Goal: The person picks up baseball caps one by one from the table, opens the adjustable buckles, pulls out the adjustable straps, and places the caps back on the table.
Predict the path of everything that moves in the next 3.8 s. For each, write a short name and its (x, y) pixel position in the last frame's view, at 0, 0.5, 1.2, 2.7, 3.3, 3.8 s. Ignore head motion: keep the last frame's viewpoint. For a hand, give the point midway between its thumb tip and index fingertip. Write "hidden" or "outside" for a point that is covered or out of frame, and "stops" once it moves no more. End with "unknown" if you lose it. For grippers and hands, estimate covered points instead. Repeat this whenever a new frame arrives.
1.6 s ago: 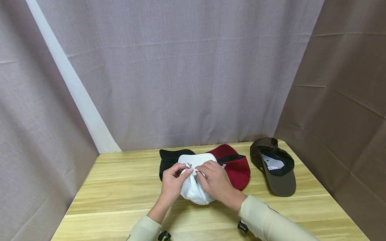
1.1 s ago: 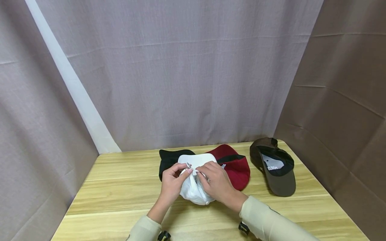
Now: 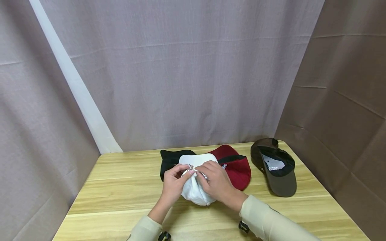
left hand: (200, 169) (197, 169) (195, 170) (193, 165) (194, 156) (194, 160)
right hand: (202, 171) (208, 173) (211, 174) (214, 174) (217, 170) (218, 169)

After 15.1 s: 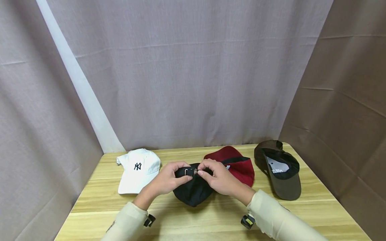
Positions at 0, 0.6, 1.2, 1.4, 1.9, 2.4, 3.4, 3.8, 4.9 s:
right hand: (204, 172) (197, 168) (200, 168) (200, 169) (200, 173) (200, 173) (203, 173) stops

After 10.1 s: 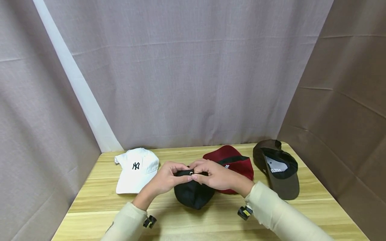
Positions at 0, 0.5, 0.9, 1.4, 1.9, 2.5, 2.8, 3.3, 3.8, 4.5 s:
right hand: (204, 180) (198, 179) (200, 179) (205, 178) (199, 174) (200, 172) (200, 173) stops

